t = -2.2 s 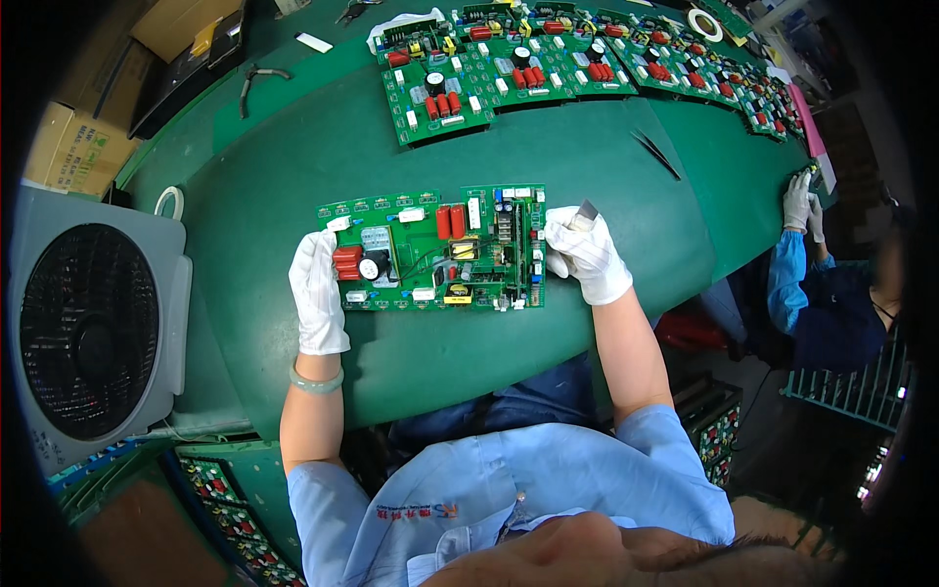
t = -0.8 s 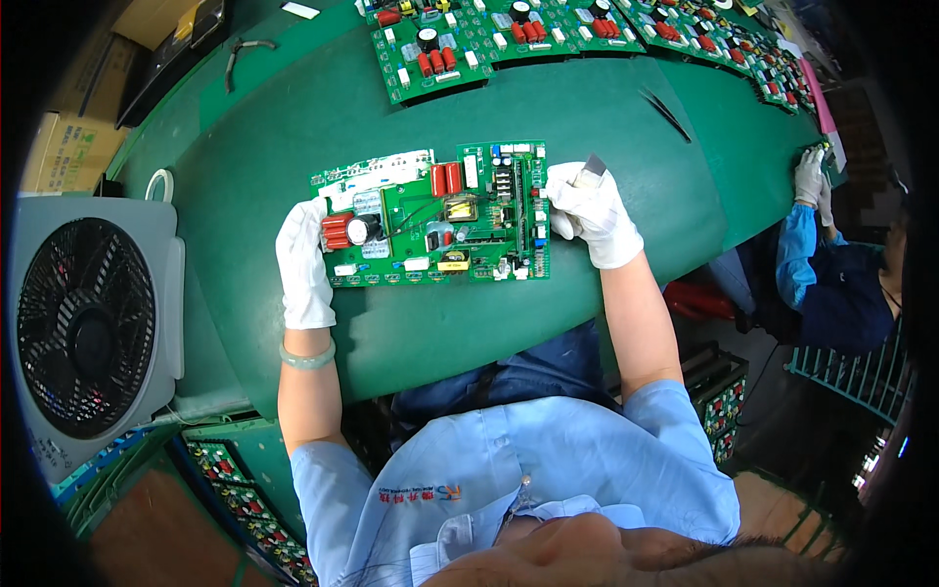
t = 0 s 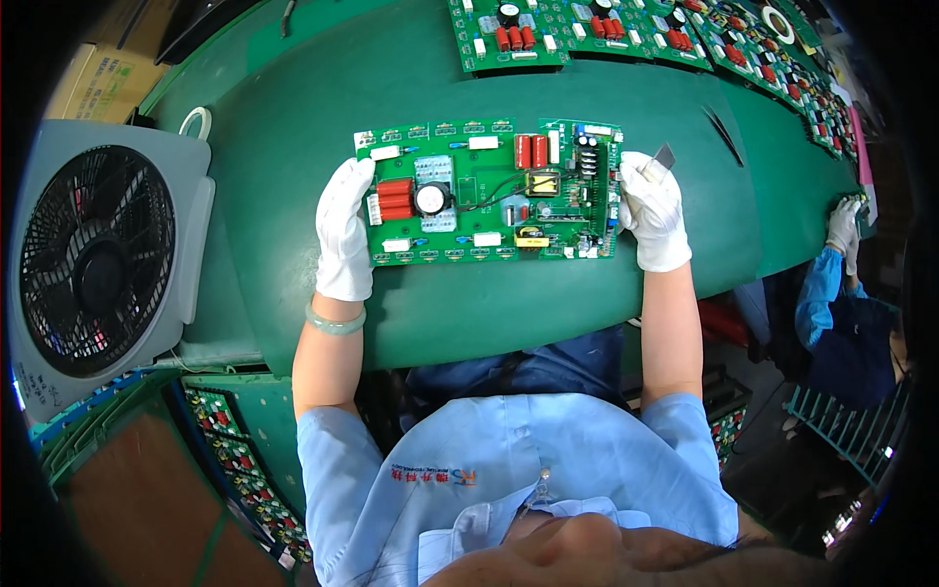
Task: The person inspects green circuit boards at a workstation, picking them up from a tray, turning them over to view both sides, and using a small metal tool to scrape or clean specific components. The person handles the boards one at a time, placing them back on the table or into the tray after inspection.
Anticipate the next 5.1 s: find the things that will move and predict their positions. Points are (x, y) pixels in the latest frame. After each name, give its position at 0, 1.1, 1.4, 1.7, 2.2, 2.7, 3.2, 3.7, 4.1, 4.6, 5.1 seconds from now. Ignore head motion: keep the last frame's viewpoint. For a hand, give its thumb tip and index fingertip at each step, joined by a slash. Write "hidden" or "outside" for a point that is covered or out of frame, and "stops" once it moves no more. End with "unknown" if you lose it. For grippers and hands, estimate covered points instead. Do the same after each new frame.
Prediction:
green circuit board: (491, 192) (511, 187) (519, 184) (524, 185) (531, 192) (531, 194) (522, 198) (527, 212) (536, 234) (564, 227) (575, 249)
small flat metal tool: (660, 161) (670, 148) (672, 146) (676, 147) (683, 154) (682, 156) (684, 163) (687, 183) (648, 191) (591, 280) (512, 383)
left hand: (362, 165)/(381, 161) (382, 172)/(410, 156) (389, 175)/(417, 158) (396, 181)/(425, 160) (363, 174)/(422, 167) (367, 178)/(416, 173) (375, 171)/(416, 166) (380, 172)/(424, 170) (416, 198)/(412, 204) (467, 253)/(492, 214) (470, 280)/(515, 222)
right hand: (624, 163)/(607, 163) (643, 151)/(625, 136) (646, 149)/(622, 137) (647, 153)/(625, 138) (654, 154)/(629, 138) (650, 153)/(627, 135) (646, 160)/(627, 145) (648, 175)/(632, 165) (631, 208)/(619, 195) (677, 231)/(650, 205) (509, 379)/(500, 320)

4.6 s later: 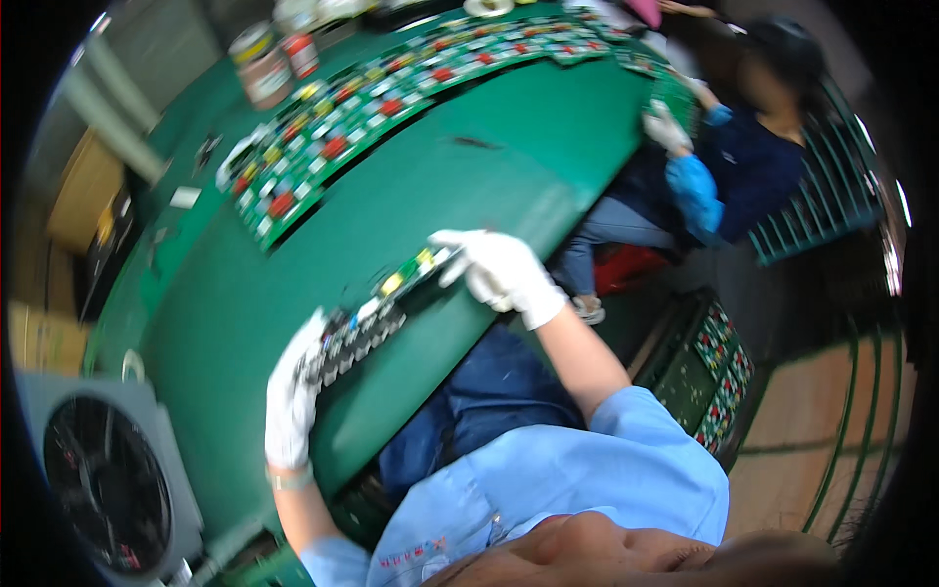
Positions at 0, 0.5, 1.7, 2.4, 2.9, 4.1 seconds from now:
green circuit board: (379, 305) (368, 314) (350, 320) (381, 304) stops
small flat metal tool: (434, 325) (429, 437) (431, 407) (476, 325) (427, 341) hidden
left hand: (323, 364)/(326, 330) (319, 376)/(337, 325) (309, 379)/(338, 325) (347, 347)/(348, 314) (329, 354)/(342, 321) (330, 363)/(341, 329)
right hand: (468, 241)/(442, 241) (431, 436)/(386, 397) (431, 387)/(385, 363) (450, 331)/(437, 296) (419, 356)/(395, 327) (409, 350)/(387, 347)

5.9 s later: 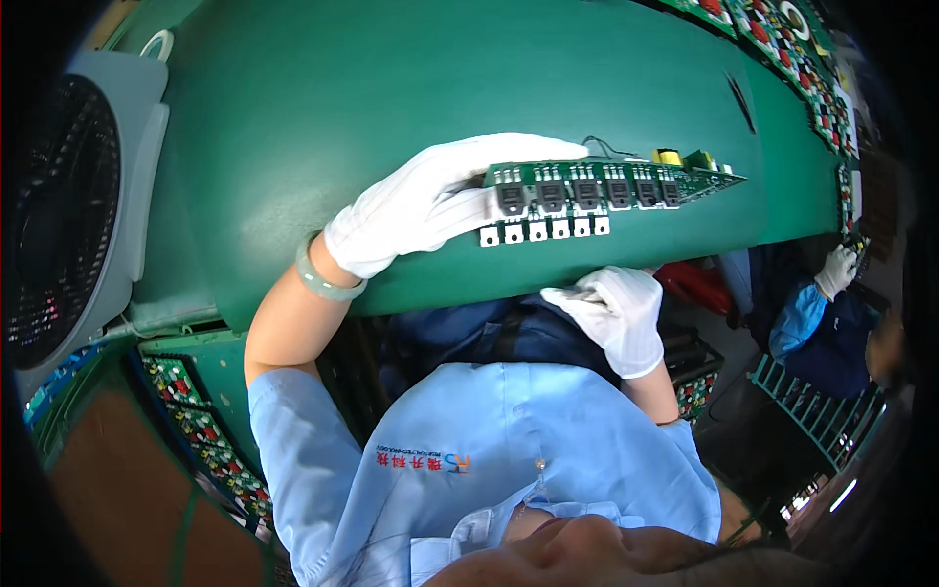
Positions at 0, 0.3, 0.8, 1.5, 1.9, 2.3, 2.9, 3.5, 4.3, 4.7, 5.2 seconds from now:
green circuit board: (609, 185) (605, 178) (585, 188) (593, 177) (537, 158) (545, 161) (562, 172) (560, 168) (547, 167) (557, 169) (559, 170)
small flat metal tool: (584, 295) (583, 275) (611, 286) (621, 277) (608, 267) (603, 265) (604, 262) (621, 270) (612, 271) stops
left hand: (525, 200)/(570, 154) (532, 208)/(558, 155) (556, 269)/(544, 228) (580, 289)/(582, 243) (532, 270)/(535, 246) (536, 283)/(552, 272) (536, 289)/(577, 277) (528, 292)/(571, 275) (530, 290)/(553, 276) (532, 291)/(569, 274) (538, 288)/(572, 272)
right hand: (550, 294)/(586, 298) (562, 286)/(572, 261) (600, 302)/(617, 264) (630, 288)/(633, 274) (615, 278)/(623, 270) (614, 282)/(620, 273) (617, 284)/(619, 274) (624, 282)/(639, 265) (619, 283)/(633, 269) stops

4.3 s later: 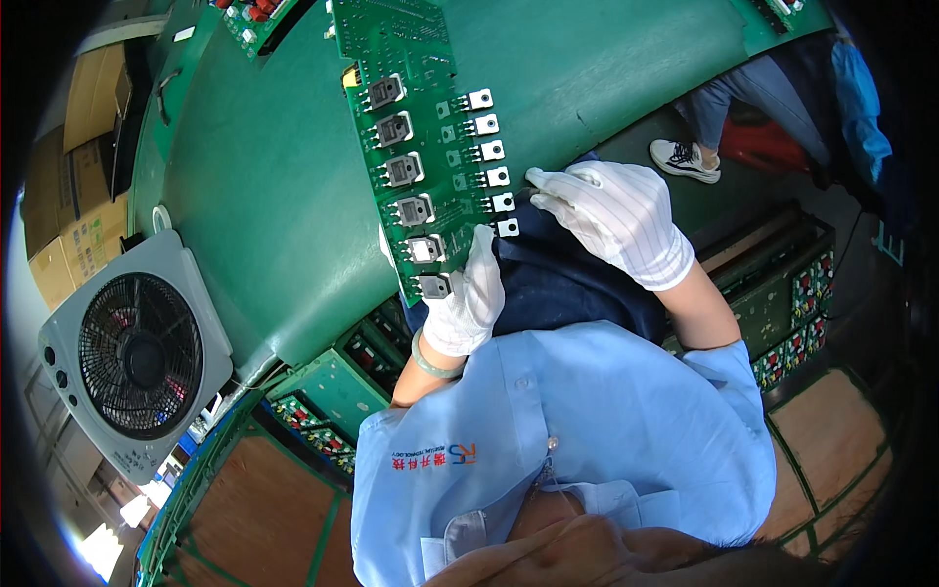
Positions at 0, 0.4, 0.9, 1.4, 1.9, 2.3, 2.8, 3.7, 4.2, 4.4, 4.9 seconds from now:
green circuit board: (409, 136) (410, 135) (410, 135) (407, 136) (397, 138) (400, 137) (400, 137) (430, 129) (429, 129) (437, 151) (449, 162)
small flat metal tool: (527, 195) (529, 196) (528, 196) (526, 197) (524, 196) (523, 196) (525, 195) (541, 229) (590, 224) (591, 218) (594, 200)
left hand: (469, 251)/(478, 228) (463, 253)/(483, 221) (469, 247)/(478, 220) (471, 246)/(467, 218) (468, 238)/(452, 212) (458, 254)/(478, 226) (464, 252)/(471, 228) (465, 252)/(484, 223) (472, 249)/(486, 222) (459, 277)/(477, 244) (469, 270)/(449, 226)
right hand: (552, 202)/(550, 180) (552, 205)/(547, 183) (554, 209)/(547, 184) (554, 209)/(542, 183) (550, 210)/(539, 180) (556, 207)/(541, 181) (558, 205)/(541, 179) (564, 212)/(513, 180) (581, 237)/(583, 222) (575, 225)/(577, 215) (572, 203)/(568, 174)

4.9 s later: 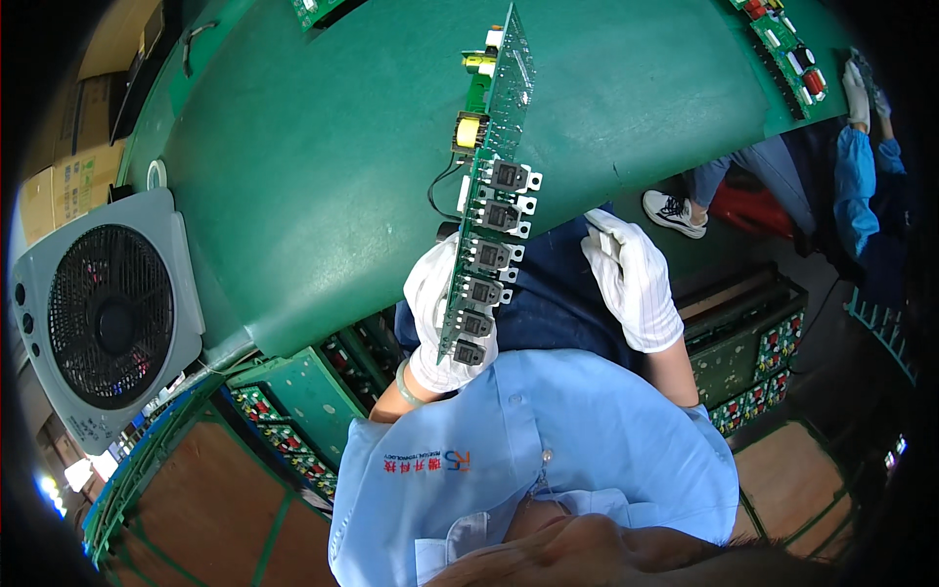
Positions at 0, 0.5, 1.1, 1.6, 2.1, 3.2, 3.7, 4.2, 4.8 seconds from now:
small flat metal tool: (607, 244) (573, 235) (568, 209) (547, 201) (547, 203) (548, 200) (547, 199) (547, 203) (580, 199)
right hand: (586, 243)/(589, 216) (582, 240)/(580, 213) (578, 223)/(584, 208) (566, 214)/(566, 204) (563, 214)/(566, 208) (569, 214)/(570, 204) (565, 215)/(567, 202) (563, 218)/(566, 208) (581, 213)/(588, 196)

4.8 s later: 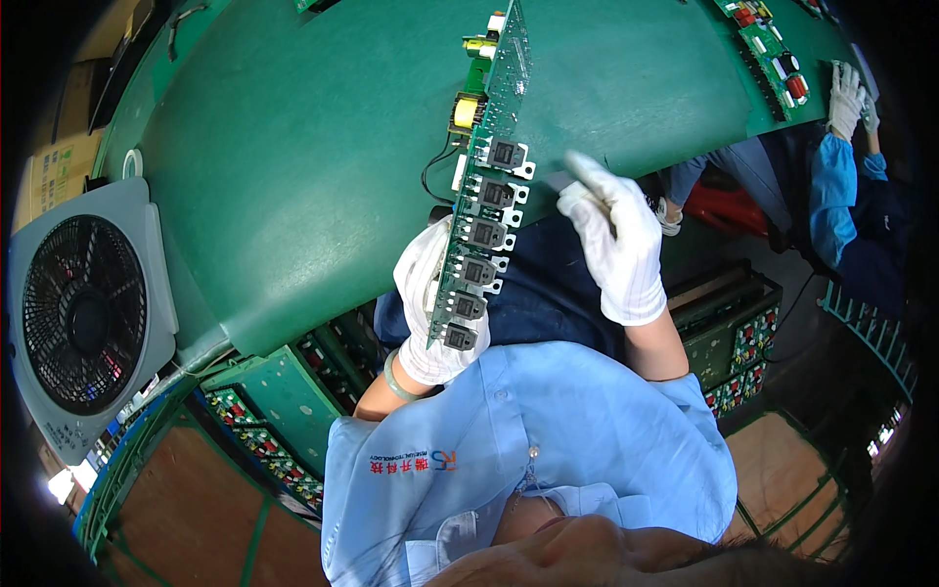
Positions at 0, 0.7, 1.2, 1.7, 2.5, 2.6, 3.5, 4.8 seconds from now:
green circuit board: (484, 164) (480, 172) (359, 136) (361, 136) (508, 110) (504, 108) (425, 117) (434, 129)
small flat metal tool: (571, 189) (531, 264) hidden hidden hidden hidden hidden hidden
left hand: (483, 286)/(459, 227) (469, 273)/(449, 229) (320, 228)/(331, 216) (319, 235)/(325, 203) (471, 270)/(486, 253) (388, 202)/(361, 150) (378, 174)/(348, 150) (369, 192)/(329, 163)
right hand: (571, 204)/(579, 187) (543, 268)/(541, 260) (432, 287)/(400, 249) (640, 173)/(645, 141) (612, 150)/(616, 103) (617, 145)/(612, 96) (543, 225)/(536, 212) (528, 227)/(494, 175)

